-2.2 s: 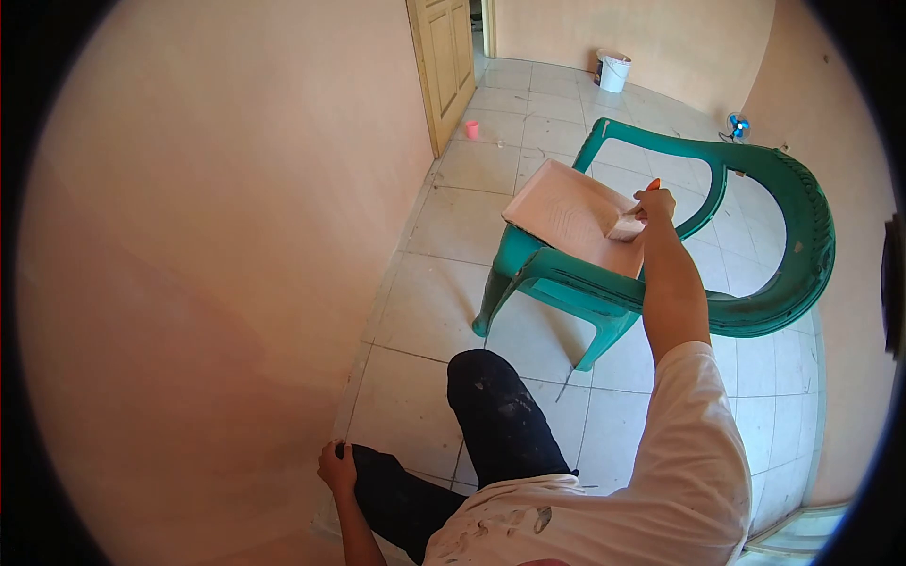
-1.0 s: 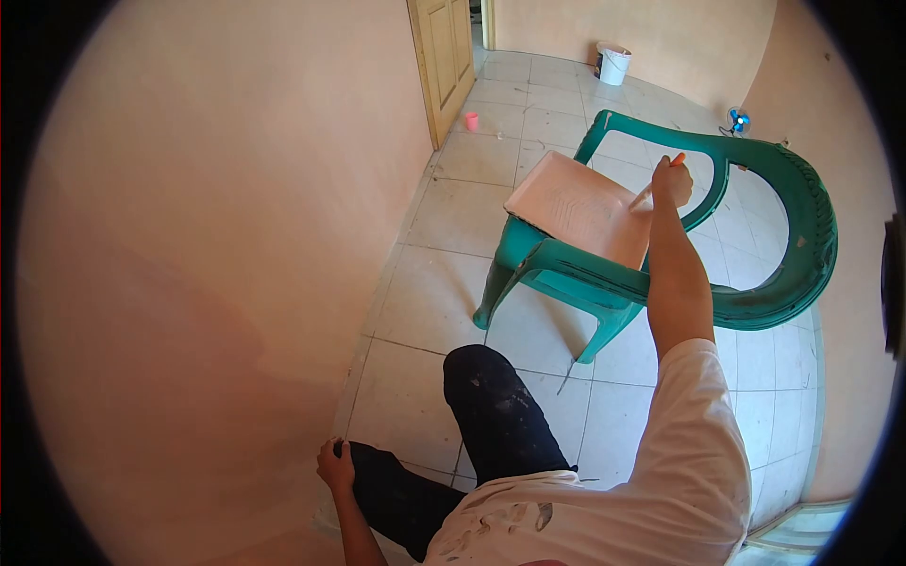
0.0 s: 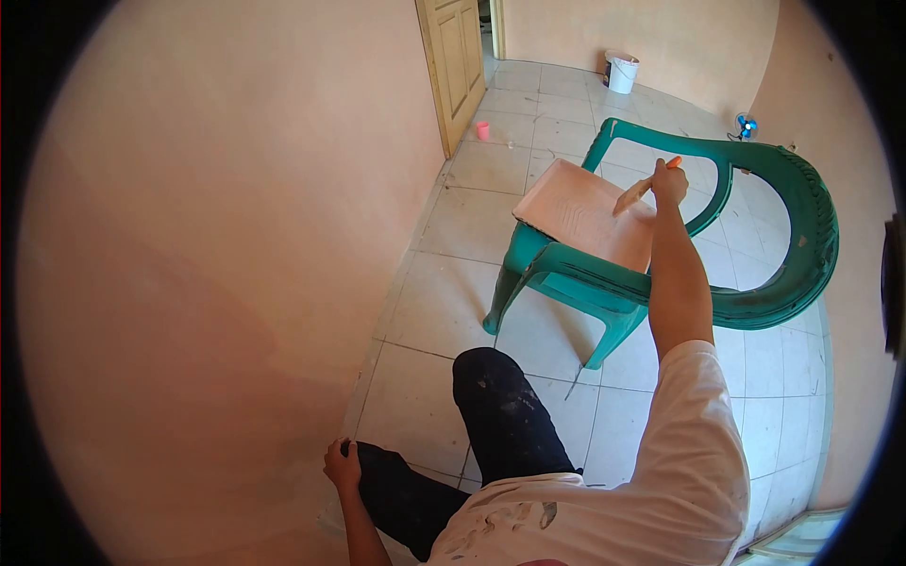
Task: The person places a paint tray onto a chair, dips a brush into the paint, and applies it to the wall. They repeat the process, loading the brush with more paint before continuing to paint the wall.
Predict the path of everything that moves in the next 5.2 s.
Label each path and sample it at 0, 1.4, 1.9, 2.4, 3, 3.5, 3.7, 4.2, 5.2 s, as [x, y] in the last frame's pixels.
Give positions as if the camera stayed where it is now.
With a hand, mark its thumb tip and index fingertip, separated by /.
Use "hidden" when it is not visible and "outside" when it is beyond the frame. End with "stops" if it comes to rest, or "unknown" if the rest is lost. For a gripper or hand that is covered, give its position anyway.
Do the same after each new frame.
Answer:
wide paintbrush with orange-tipped handle: [640, 190] [624, 125] [633, 121] [600, 123] [320, 357] [280, 332] [315, 353] [295, 347] [334, 370]
right hand: [661, 160]/[661, 176] [654, 110]/[645, 119] [654, 119]/[645, 117] [627, 143]/[613, 128] [329, 349]/[326, 349] [300, 335]/[295, 326] [325, 349]/[321, 341] [310, 351]/[306, 338] [341, 372]/[339, 362]

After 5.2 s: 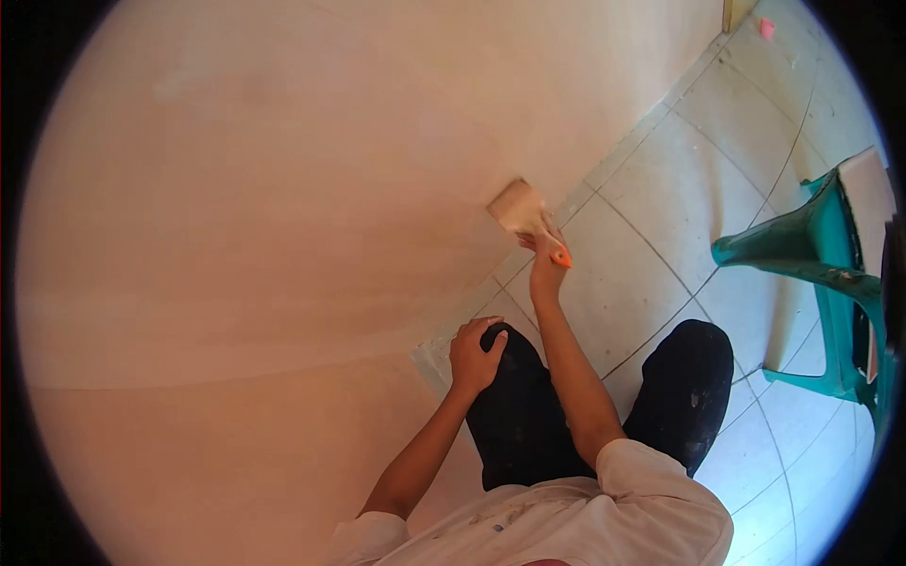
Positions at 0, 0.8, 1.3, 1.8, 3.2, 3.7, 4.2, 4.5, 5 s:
wide paintbrush with orange-tipped handle: [528, 219] [509, 211] [540, 217] [529, 216] [521, 200] [545, 225] [552, 237] [518, 203] [531, 221]
right hand: [539, 227]/[539, 211] [517, 223]/[517, 203] [541, 224]/[544, 208] [528, 238]/[533, 224] [524, 226]/[526, 215] [544, 234]/[543, 224] [556, 240]/[554, 229] [536, 213]/[527, 199] [535, 228]/[536, 215]

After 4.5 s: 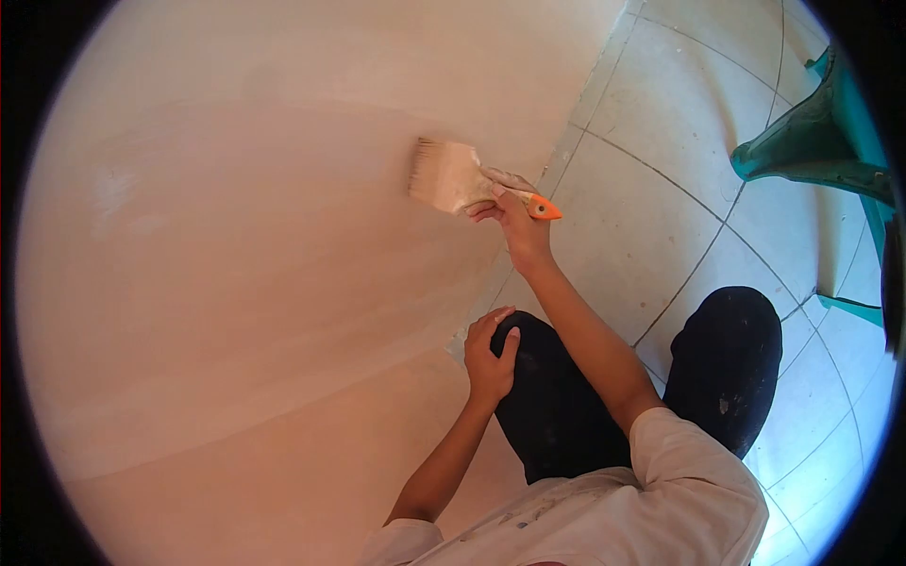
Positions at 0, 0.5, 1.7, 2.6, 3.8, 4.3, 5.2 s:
wide paintbrush with orange-tipped handle: [474, 183] [510, 190] [549, 197] hidden hidden hidden hidden
left hand: [514, 331]/[511, 312] [514, 329]/[511, 312] [525, 319]/[522, 302] [541, 284]/[534, 272] [531, 291]/[524, 282] stops
right hand: [498, 188]/[485, 174] [516, 198]/[513, 182] [549, 199]/[546, 190] unknown

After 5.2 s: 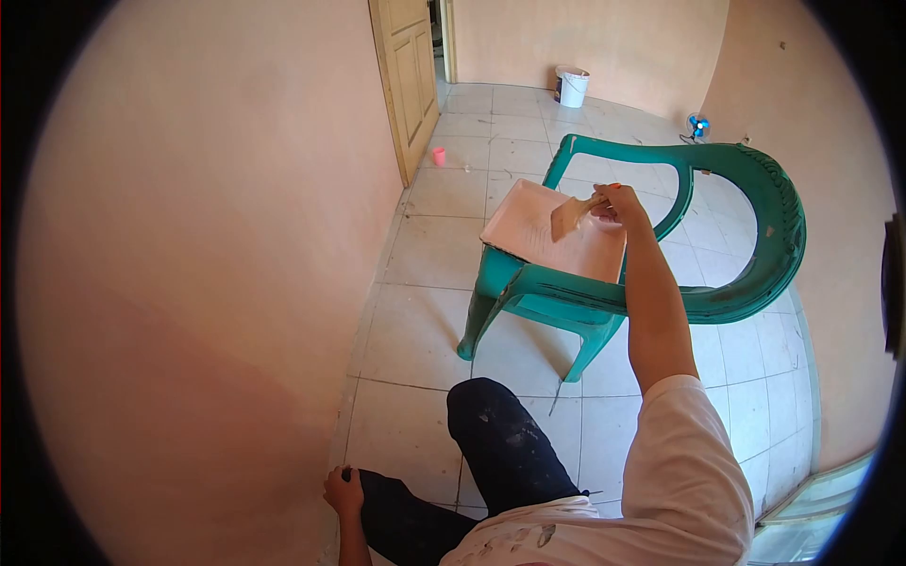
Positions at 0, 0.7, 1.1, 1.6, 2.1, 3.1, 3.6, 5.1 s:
wide paintbrush with orange-tipped handle: [580, 211] [578, 208] [581, 194] [583, 199] [580, 199] [572, 197] [569, 198] [500, 181]
right hand: [594, 185]/[594, 196] [588, 182]/[587, 193] [597, 172]/[594, 182] [590, 174]/[591, 185] [594, 172]/[591, 183] [583, 173]/[586, 184] [579, 172]/[582, 184] [547, 180]/[520, 172]

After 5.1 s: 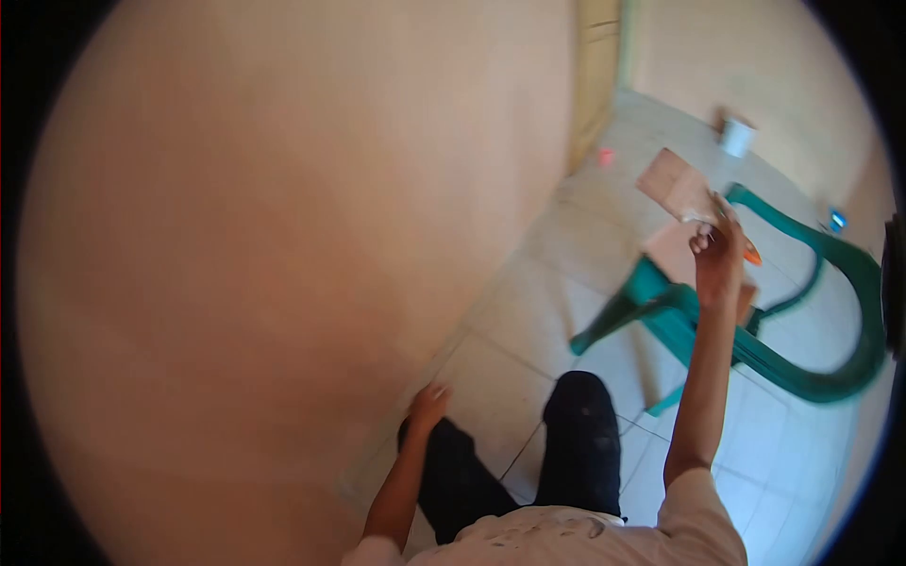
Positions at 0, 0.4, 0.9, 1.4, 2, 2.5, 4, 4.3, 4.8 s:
wide paintbrush with orange-tipped handle: [694, 201] [478, 297] [466, 359] [451, 375] [450, 373] [436, 350] [426, 349] [426, 347] [441, 357]
left hand: [451, 389]/[445, 385] [457, 350]/[458, 354] [539, 384]/[536, 380] [540, 389]/[537, 385] [538, 392]/[533, 388] unknown
right hand: [731, 216]/[710, 200] [505, 298]/[495, 287] [475, 362]/[474, 356] [462, 378]/[459, 377] [465, 372]/[460, 372] [454, 349]/[449, 349] [433, 354]/[430, 350] [430, 353]/[426, 348] [444, 358]/[441, 353]

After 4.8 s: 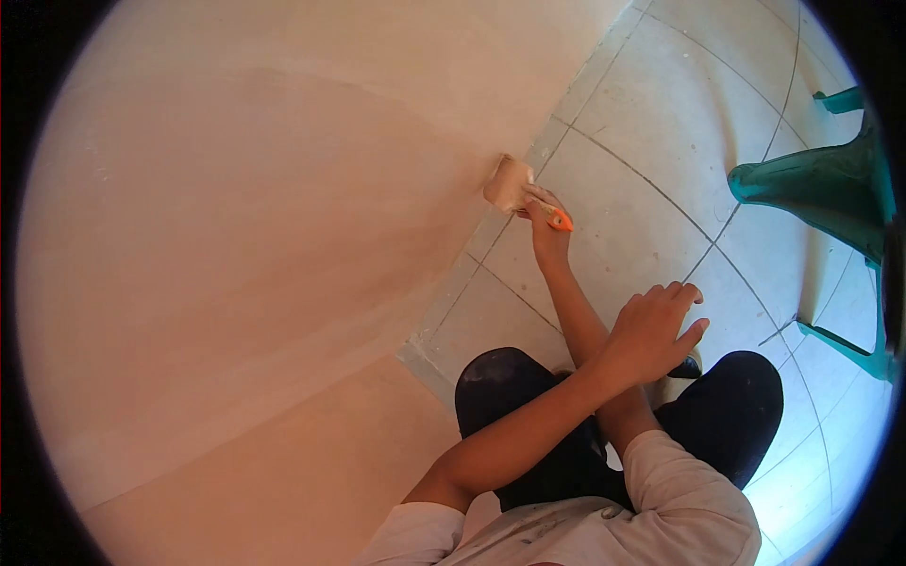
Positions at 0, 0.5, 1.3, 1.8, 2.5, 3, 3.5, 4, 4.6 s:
wide paintbrush with orange-tipped handle: [522, 194] [510, 183] [543, 188] [558, 199] [551, 202] [538, 187] [519, 190] [535, 194] [532, 198]
left hand: [701, 324]/[693, 303] [712, 345]/[707, 317] [710, 354]/[705, 322] [708, 352]/[702, 319] [698, 350]/[692, 317] [696, 349]/[691, 316] [700, 349]/[694, 315] [704, 348]/[697, 316] [705, 353]/[699, 321]
right hand: [529, 196]/[524, 185] [523, 195]/[516, 183] [549, 195]/[545, 184] [564, 205]/[560, 193] [557, 206]/[553, 195] [548, 189]/[542, 179] [532, 194]/[524, 184] [545, 195]/[538, 185] [541, 196]/[532, 191]

